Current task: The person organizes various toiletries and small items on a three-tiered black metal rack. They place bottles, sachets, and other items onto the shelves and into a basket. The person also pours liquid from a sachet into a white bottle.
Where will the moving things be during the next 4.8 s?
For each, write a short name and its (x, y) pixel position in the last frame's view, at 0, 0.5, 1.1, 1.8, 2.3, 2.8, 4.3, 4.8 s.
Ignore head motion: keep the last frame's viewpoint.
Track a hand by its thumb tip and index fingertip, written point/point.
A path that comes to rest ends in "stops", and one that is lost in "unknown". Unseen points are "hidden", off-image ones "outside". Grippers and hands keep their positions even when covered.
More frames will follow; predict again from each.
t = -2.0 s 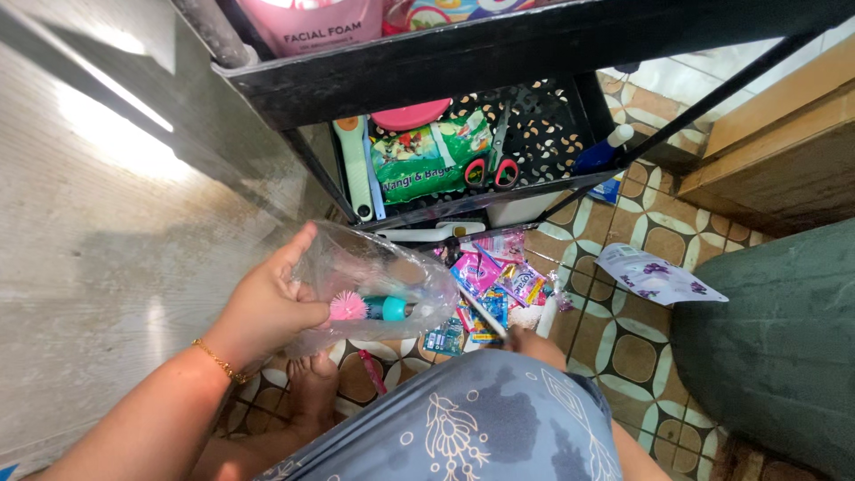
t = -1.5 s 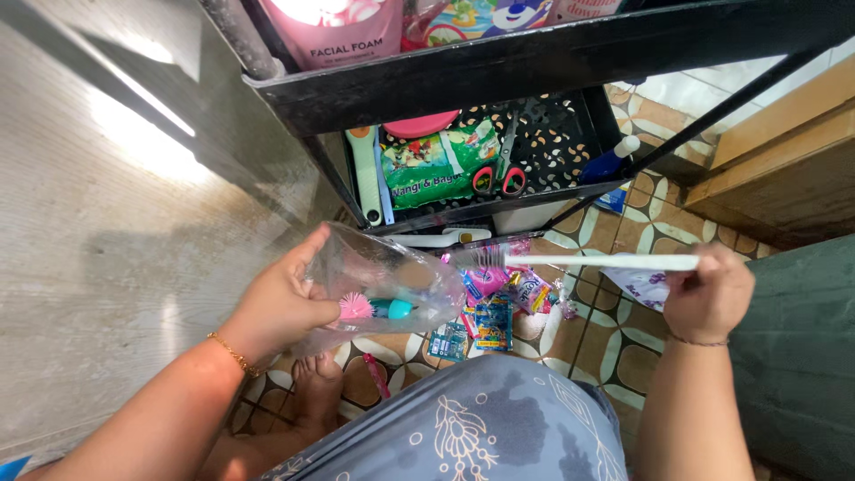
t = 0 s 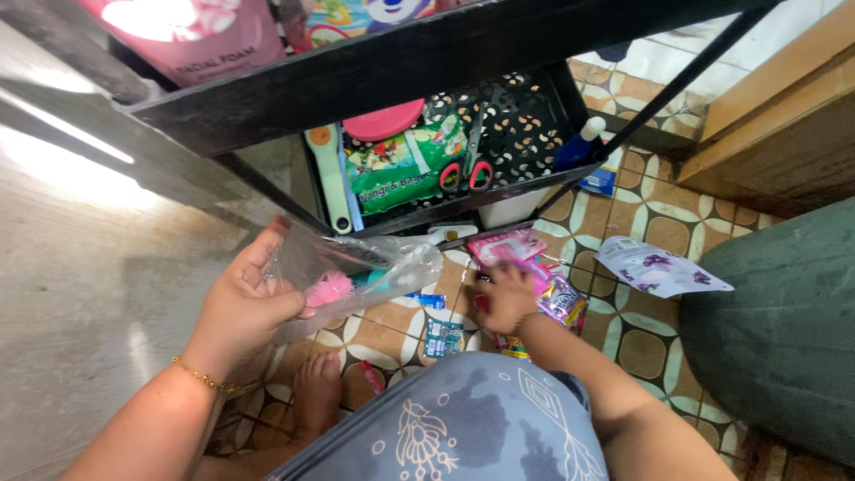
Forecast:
clear plastic bag: (354, 278) (369, 275) (383, 277) (461, 284) (523, 288) (504, 287) (492, 280) (507, 291)
bunch of magenta and blue sachets: (524, 283) (528, 286) (528, 286) (527, 291) (663, 263) (467, 281) (475, 290) hidden
bunch of pink sachets: (506, 246) (506, 246) (506, 246) (506, 246) (506, 246) (506, 246) (597, 280) (563, 278)
left hand: (300, 298)/(284, 226) (314, 302)/(296, 232) (337, 310)/(322, 243) (429, 324)/(406, 246) (472, 328)/(467, 235) (461, 334)/(459, 234) (437, 324)/(436, 235) (463, 331)/(452, 237)
right hand: (482, 322)/(475, 286) (454, 303)/(454, 295) (464, 284)/(470, 267) (520, 301)/(514, 264) (668, 275)/(674, 256) (479, 302)/(462, 267) (603, 287)/(606, 269) (543, 288)/(534, 267)

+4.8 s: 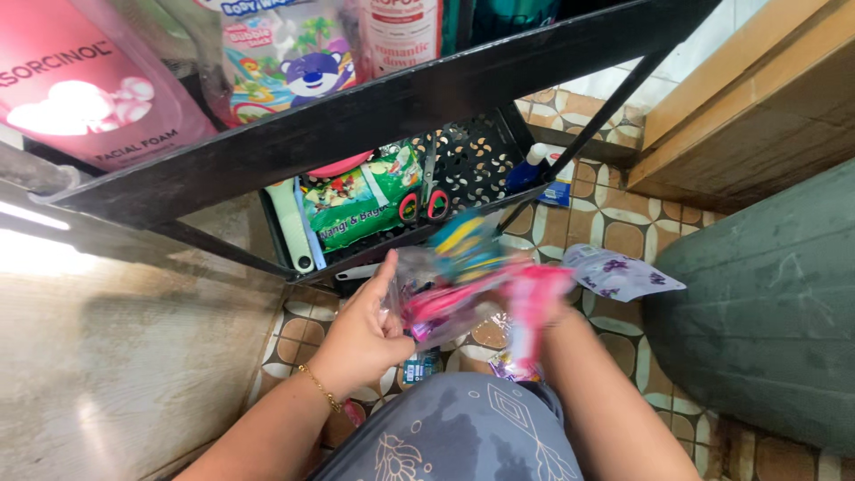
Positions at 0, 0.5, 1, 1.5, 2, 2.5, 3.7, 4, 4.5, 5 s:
clear plastic bag: (448, 301) (442, 305) (453, 293) (445, 299) (438, 302) (429, 306) (460, 313) (497, 292) (492, 259) (492, 259)
bunch of pink sachets: (501, 283) (426, 313) (440, 297) (434, 301) (430, 307) (423, 309) (451, 314) (494, 301) (491, 269) (489, 270)
purple Royale sachet: (513, 369) (513, 369) (508, 356) (561, 240) (546, 252) (508, 343) stops
small black sachet: hidden (520, 271) (520, 271) (520, 271) (520, 271) (515, 265) (551, 281) (501, 305) (493, 236) (490, 239)
blue and white packet: (557, 186) (557, 186) (557, 186) (557, 186) (557, 186) (557, 186) (557, 186) (557, 186) (557, 186) (596, 137)
white pouch with purple flowers: (620, 274) (620, 274) (620, 274) (620, 274) (620, 274) (604, 249) (605, 238) stops
left hand: (408, 344)/(391, 254) (415, 344)/(399, 255) (413, 329)/(402, 248) (404, 332)/(391, 252) (400, 339)/(385, 260) (385, 344)/(374, 262) (426, 350)/(411, 262) (467, 328)/(453, 239) (455, 298)/(455, 220) (455, 297)/(453, 223)
right hand: (486, 295)/(476, 276) (435, 306)/(421, 283) (510, 353)/(517, 339) (580, 234)/(580, 226) (546, 260)/(549, 245) (520, 266)/(522, 249) (519, 291)/(519, 275) (554, 216)/(552, 201) (517, 222)/(517, 205) (527, 220)/(523, 209)

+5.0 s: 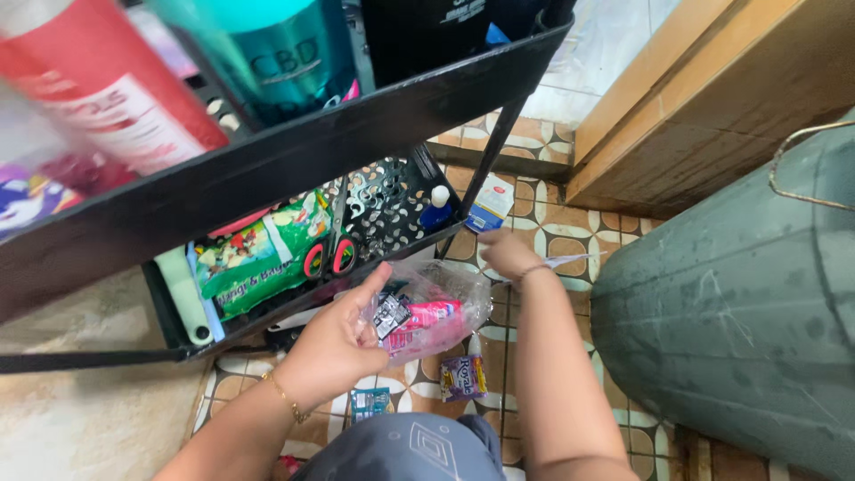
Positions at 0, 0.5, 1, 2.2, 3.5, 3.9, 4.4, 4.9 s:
clear plastic bag: (427, 310) (429, 319) (442, 313) (576, 430) hidden hidden hidden hidden
blue and white packet: (489, 204) (506, 222) (551, 235) outside hidden hidden hidden hidden
left hand: (385, 357)/(386, 271) (393, 362)/(397, 277) (405, 359)/(401, 269) (464, 416)/(433, 330) unknown
right hand: (485, 250)/(481, 238) (479, 257)/(480, 239) (583, 245)/(592, 240) (632, 392)/(622, 380) unknown

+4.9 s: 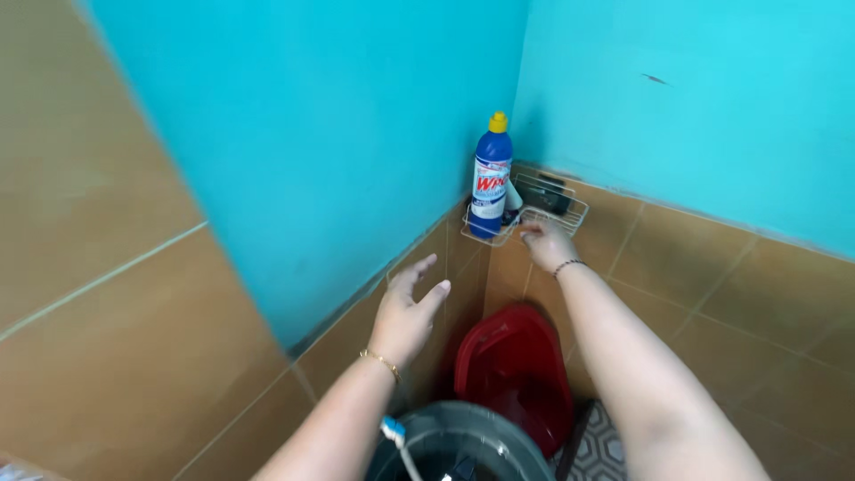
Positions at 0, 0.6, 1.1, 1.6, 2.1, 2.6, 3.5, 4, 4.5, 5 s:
white bottle with gold cap: (513, 198) (487, 221) (464, 241) (461, 244) (461, 245) (465, 247) (435, 368) outside outside outside
black and pink Sunsilk sachet: (549, 186) (549, 186) (549, 186) (549, 186) (553, 192) (559, 251) (556, 358) outside outside outside
dark green tube: (545, 199) (545, 199) (545, 199) (545, 199) (545, 199) (527, 218) (501, 277) outside outside outside
left hand: (446, 286)/(431, 255) (457, 240)/(458, 194) (468, 248)/(461, 224) (472, 244)/(462, 236) (473, 245)/(462, 237) (476, 248)/(467, 236) (439, 362)/(429, 347) outside outside outside
right hand: (523, 234)/(526, 228) (509, 206)/(514, 202) (482, 263)/(480, 245) (505, 236)/(521, 219) (575, 197)/(568, 188) (562, 240)/(575, 240) (550, 319)/(524, 324) outside outside outside

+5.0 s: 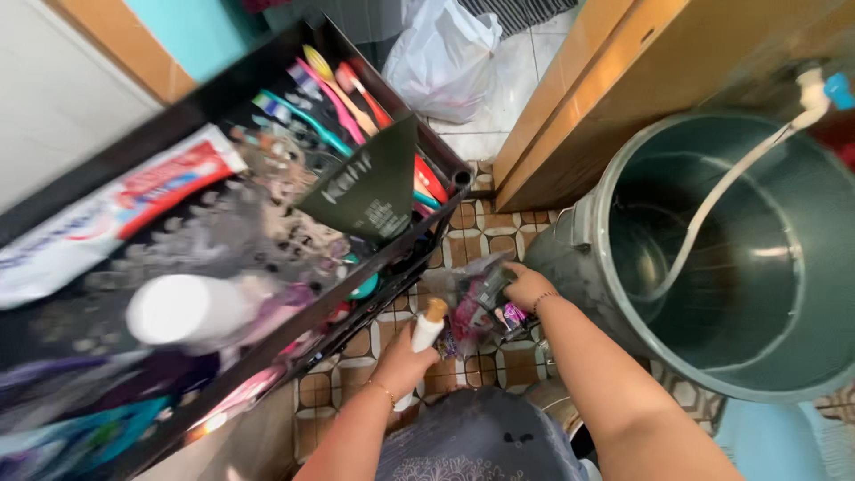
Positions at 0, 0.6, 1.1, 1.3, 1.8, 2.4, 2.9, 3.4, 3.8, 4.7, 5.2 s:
clear plastic bag: (470, 301) (446, 310) (411, 321) (405, 332) (405, 328) (406, 332) (418, 325) (446, 339) (446, 375) (450, 336) (450, 336)
white bottle with gold cap: (426, 329) (375, 315) (369, 356) (366, 357) (362, 342) (364, 344) (368, 348) (369, 331) (322, 317) (284, 267) (284, 267)
black and pink Sunsilk sachet: (512, 317) (442, 335) (408, 395) (418, 392) (435, 390) (429, 380) (459, 340) (437, 349) (394, 380) (344, 330) (308, 337)
dark green tube: (492, 285) (415, 327) (376, 387) (385, 387) (404, 387) (394, 358) hidden hidden hidden hidden hidden
left hand: (435, 347)/(425, 320) (381, 343)/(377, 321) (373, 368)/(376, 337) (373, 362)/(382, 348) (363, 342)/(373, 337) (364, 347)/(373, 331) (367, 351)/(380, 334) (381, 324)/(379, 314) (329, 347)/(319, 320) (357, 337)/(321, 285) (331, 312)/(326, 293)
right hand: (509, 291)/(506, 263) (454, 305)/(451, 291) (419, 351)/(407, 333) (425, 351)/(413, 336) (442, 351)/(421, 338) (428, 335)/(428, 313) (472, 301)/(468, 302) (464, 281)/(462, 287) (434, 269)/(434, 276) (382, 256)/(378, 268) (349, 293)/(351, 287)

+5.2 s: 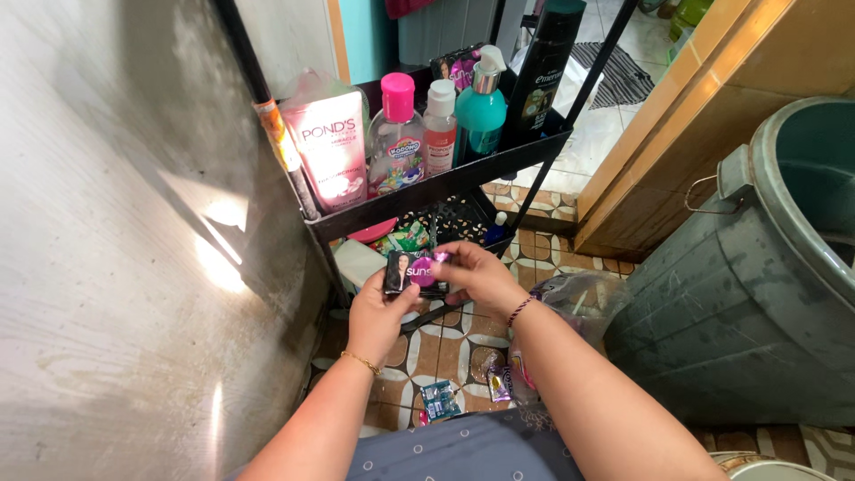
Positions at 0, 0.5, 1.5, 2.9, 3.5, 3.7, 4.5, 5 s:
black and pink Sunsilk sachet: (417, 273) (423, 273) (438, 243) (439, 238) stops
black shampoo bottle: (542, 77) (542, 77) (524, 66) (441, 37) (426, 26) stops
small purple bottle: hidden hidden hidden hidden hidden hidden (439, 105) (433, 36)
left hand: (418, 287)/(410, 269) (412, 279)/(409, 275) (407, 242)/(421, 225) (414, 233)/(425, 232) stops
right hand: (440, 264)/(440, 261) (438, 273)/(444, 267) (544, 69)/outside outside (459, 9)/outside (465, 88)/(454, 74) (483, 110)/(457, 92) (446, 36)/(445, 10)

